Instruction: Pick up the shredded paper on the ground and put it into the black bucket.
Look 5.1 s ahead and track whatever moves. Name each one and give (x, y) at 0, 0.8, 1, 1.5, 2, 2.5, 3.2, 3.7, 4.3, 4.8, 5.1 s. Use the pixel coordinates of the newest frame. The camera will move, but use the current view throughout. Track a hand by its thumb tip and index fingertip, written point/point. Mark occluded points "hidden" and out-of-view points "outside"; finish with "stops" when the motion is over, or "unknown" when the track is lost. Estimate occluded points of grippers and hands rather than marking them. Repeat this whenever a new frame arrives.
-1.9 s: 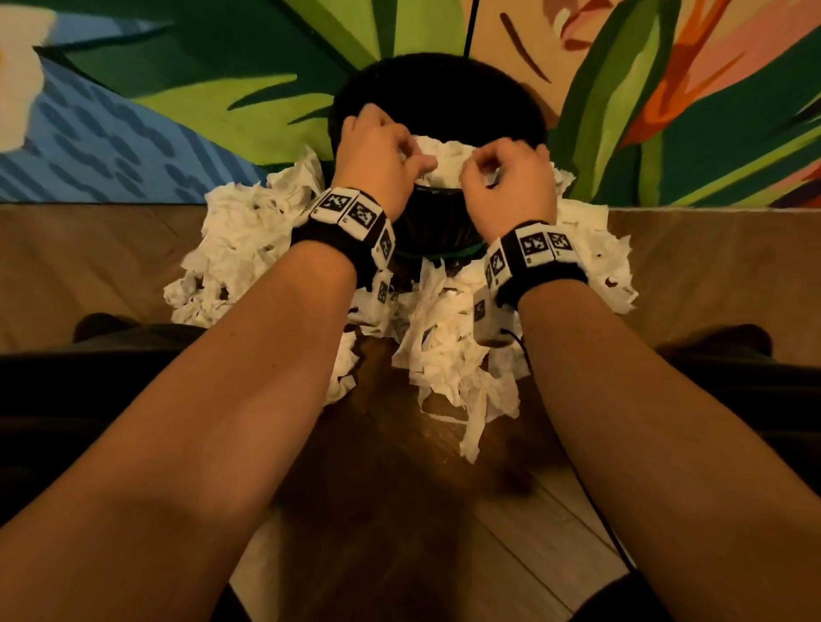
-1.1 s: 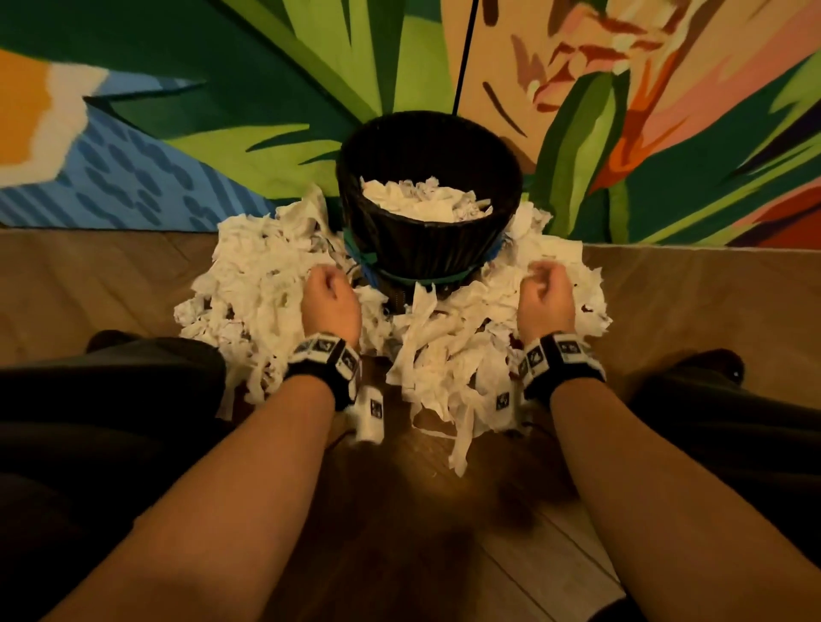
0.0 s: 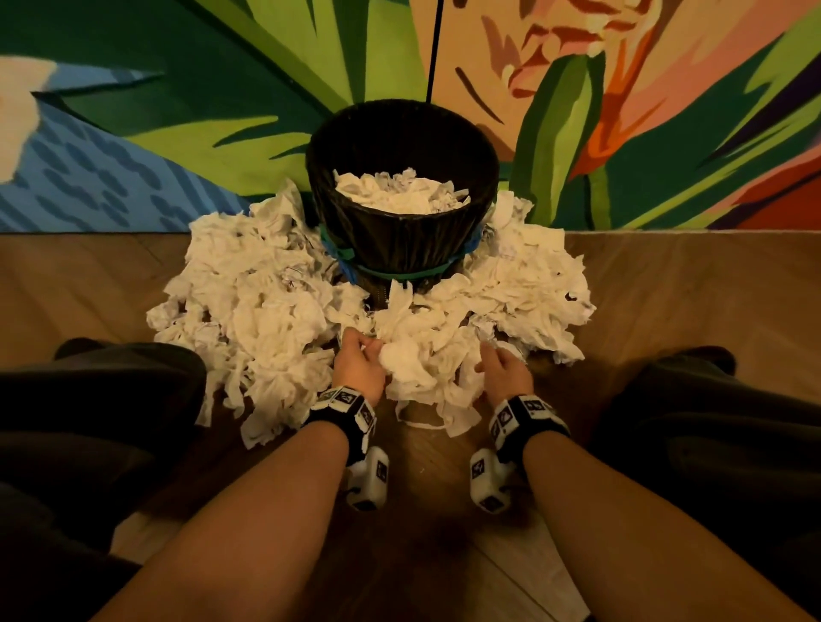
handful of white shredded paper: hidden (407, 412) (403, 406) (384, 413) (424, 403) (372, 405) (375, 416) (371, 424) (396, 372) (378, 96) (372, 127)
handful of white shredded paper: (462, 398) (452, 408) (463, 400) (488, 383) (473, 370) (478, 389) (456, 416) (425, 448) (494, 355) (495, 90) (418, 129)
left hand: (371, 338)/(368, 345) (407, 434)/(419, 415) (396, 431)/(397, 421) (379, 407)/(383, 404) (426, 408)/(414, 427) (378, 408)/(389, 411) (375, 420)/(378, 406) (375, 429)/(375, 416) (410, 373)/(405, 363) (378, 111)/(378, 81) (381, 127)/(339, 47)
right hand: (485, 342)/(481, 354) (455, 416)/(460, 410) (460, 396)/(464, 400) (472, 384)/(471, 380) (465, 376)/(452, 365) (472, 403)/(475, 381) (447, 422)/(450, 420) (415, 478)/(422, 446) (478, 351)/(484, 364) (507, 110)/(498, 95) (449, 127)/(439, 98)

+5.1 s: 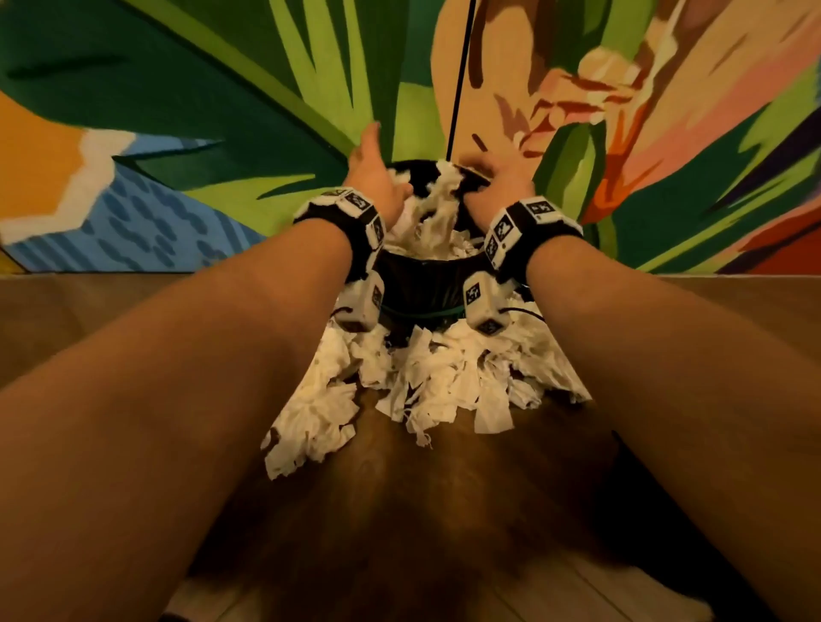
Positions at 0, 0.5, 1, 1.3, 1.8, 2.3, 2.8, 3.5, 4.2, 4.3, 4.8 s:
handful of white shredded paper: hidden (407, 390) (418, 343) (412, 339) (378, 366) (418, 371) (400, 359) (354, 307) (369, 174) (381, 171) (413, 153)
handful of white shredded paper: hidden hidden (449, 357) (452, 360) (472, 369) (475, 386) (469, 385) (507, 323) (486, 212) (477, 209) hidden
left hand: (408, 187)/(375, 123) (382, 230)/(387, 235) (429, 355)/(411, 339) (413, 346)/(404, 347) (384, 367)/(365, 351) (431, 378)/(417, 347) (410, 362)/(387, 343) (345, 288)/(350, 287) (361, 167)/(371, 166) (368, 170)/(384, 162) (411, 162)/(409, 151)
right hand: (468, 186)/(459, 163) (538, 292)/(518, 287) (452, 362)/(443, 339) (456, 362)/(451, 364) (476, 366)/(479, 362) (484, 407)/(466, 385) (454, 381)/(456, 381) (485, 302)/(484, 312) (502, 208)/(484, 191) (483, 218)/(480, 190) (449, 244)/(452, 254)

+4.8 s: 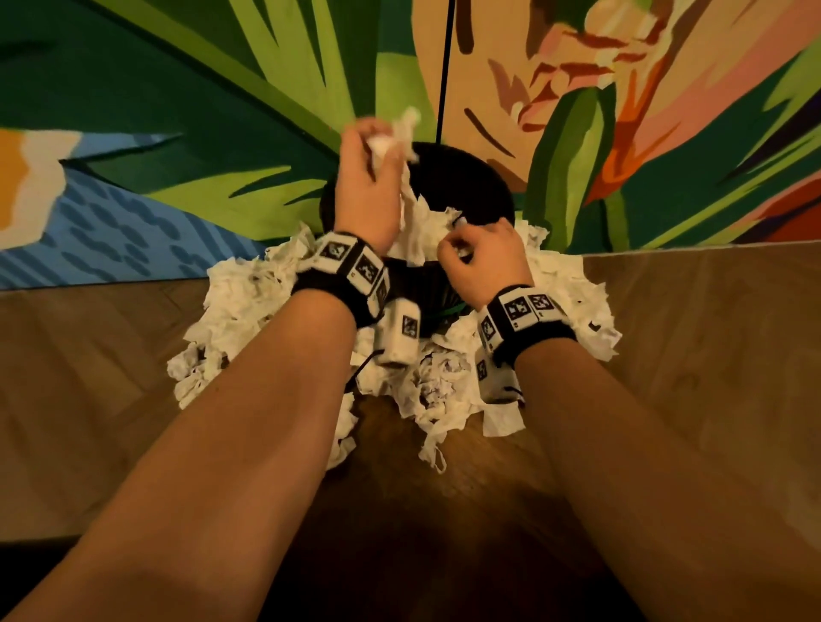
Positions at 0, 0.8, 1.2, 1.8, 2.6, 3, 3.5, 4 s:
handful of white shredded paper: hidden hidden hidden (400, 387) (395, 417) (394, 459) (423, 469) (396, 450)
handful of white shredded paper: hidden hidden (439, 447) (439, 447) (439, 447) (436, 471) (455, 487) (483, 450)
left hand: (394, 150)/(391, 137) (400, 236)/(380, 257) (281, 271)/(286, 266) (421, 430)/(423, 378) (380, 416)/(382, 412) (380, 447)/(392, 440) (424, 478)/(420, 454) (389, 454)/(395, 448)
right hand: (445, 241)/(448, 252) (448, 245)/(446, 257) (525, 248)/(518, 242) (451, 432)/(443, 399) (486, 412)/(490, 402) (455, 473)/(446, 460) (435, 467)/(425, 467) (481, 418)/(483, 417)

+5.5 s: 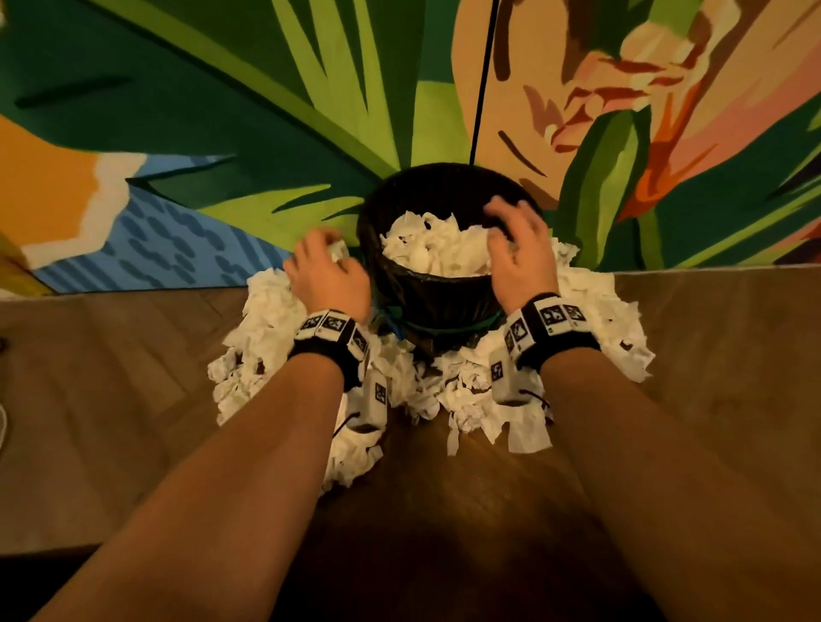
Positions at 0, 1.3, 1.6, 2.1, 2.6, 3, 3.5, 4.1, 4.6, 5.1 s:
handful of white shredded paper: (421, 395) (438, 428) (439, 429) (434, 416) (476, 436) (463, 419) (443, 385) (456, 225) hidden hidden
handful of white shredded paper: (507, 417) (497, 430) (508, 435) (520, 432) (514, 442) (525, 433) (585, 371) (557, 222) hidden hidden
left hand: (341, 264)/(339, 242) (433, 452)/(440, 433) (443, 438)/(440, 421) (440, 419)/(440, 417) (465, 435)/(465, 410) (455, 417)/(431, 396) (460, 387)/(452, 387) (439, 208)/(454, 207) (445, 253)/(431, 239) (434, 242)/(426, 265)
right hand: (497, 229)/(487, 208) (503, 428)/(488, 401) (522, 410)/(518, 403) (539, 394)/(545, 383) (499, 451)/(514, 430) (523, 420)/(530, 408) (558, 350)/(586, 351) (555, 219)/(576, 198) (483, 251)/(484, 276) (489, 249)/(477, 245)

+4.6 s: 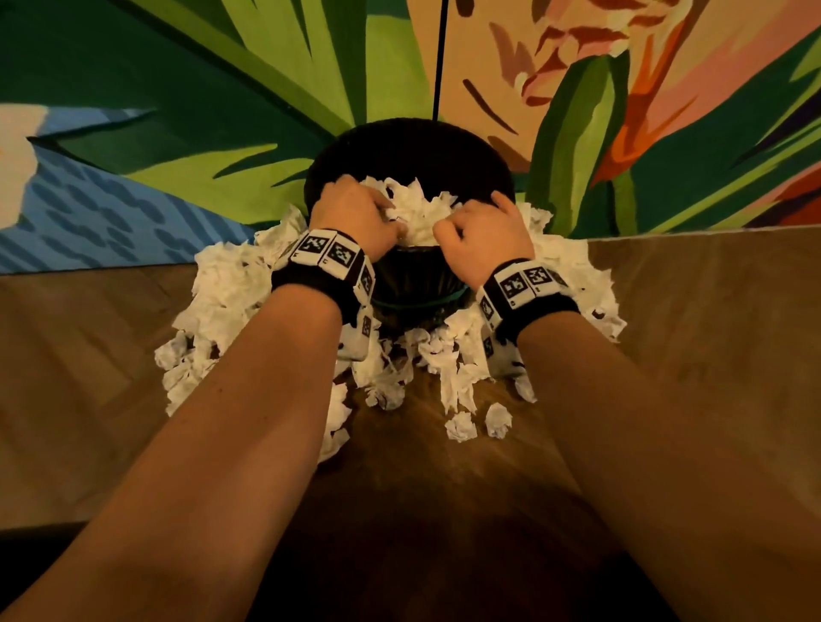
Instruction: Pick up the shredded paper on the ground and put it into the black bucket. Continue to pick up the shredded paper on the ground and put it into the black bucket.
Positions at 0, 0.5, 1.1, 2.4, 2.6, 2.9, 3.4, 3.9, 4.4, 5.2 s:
handful of white shredded paper: hidden hidden hidden (416, 384) (416, 384) (426, 391) (416, 438) (403, 450) (443, 402) (430, 409)
handful of white shredded paper: (460, 426) (460, 426) (460, 426) (470, 430) (476, 442) (475, 443) (475, 431) (475, 441) (476, 386) (509, 393)
left hand: (405, 220)/(390, 206) (391, 208)/(385, 235) (410, 391)/(420, 373) (413, 446)/(424, 404) (405, 445)/(419, 424) (409, 434)/(424, 398) (410, 436)/(411, 435) (408, 454)/(402, 445) (452, 407)/(442, 379) (421, 399)/(446, 390)
right hand: (444, 218)/(449, 245) (452, 215)/(440, 211) (501, 398)/(494, 384) (474, 441)/(462, 424) (473, 454)/(474, 406) (475, 449)/(475, 443) (484, 453)/(475, 410) (487, 439)/(486, 452) (465, 360)/(471, 371) (510, 357)/(496, 377)

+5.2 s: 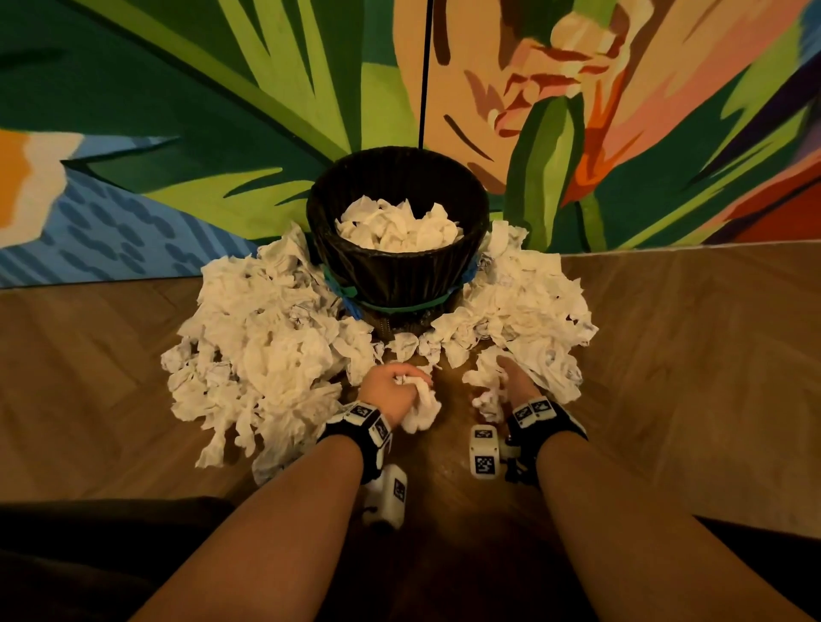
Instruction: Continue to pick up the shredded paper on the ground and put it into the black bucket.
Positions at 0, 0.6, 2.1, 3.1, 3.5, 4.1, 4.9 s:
handful of white shredded paper: (418, 401) (378, 398) (375, 177) hidden hidden hidden hidden
handful of white shredded paper: (489, 385) (416, 414) (481, 185) hidden hidden hidden hidden
small white paper scrap: hidden hidden (424, 377) (424, 377) (424, 377) (439, 419) (414, 425)
handful of white shredded paper: hidden hidden (376, 377) (376, 377) (376, 377) (353, 375) (373, 386)
left hand: (410, 393)/(433, 383) (383, 400)/(372, 392) (370, 192)/(362, 173) (303, 286)/(302, 278) (375, 391)/(378, 356) (355, 372)/(354, 372) (366, 411)/(383, 380)
right hand: (491, 355)/(480, 376) (424, 441)/(415, 421) (474, 201)/(485, 169) (513, 288)/(519, 276) (426, 431)/(418, 388) (443, 433)/(440, 410) (408, 439)/(407, 411)

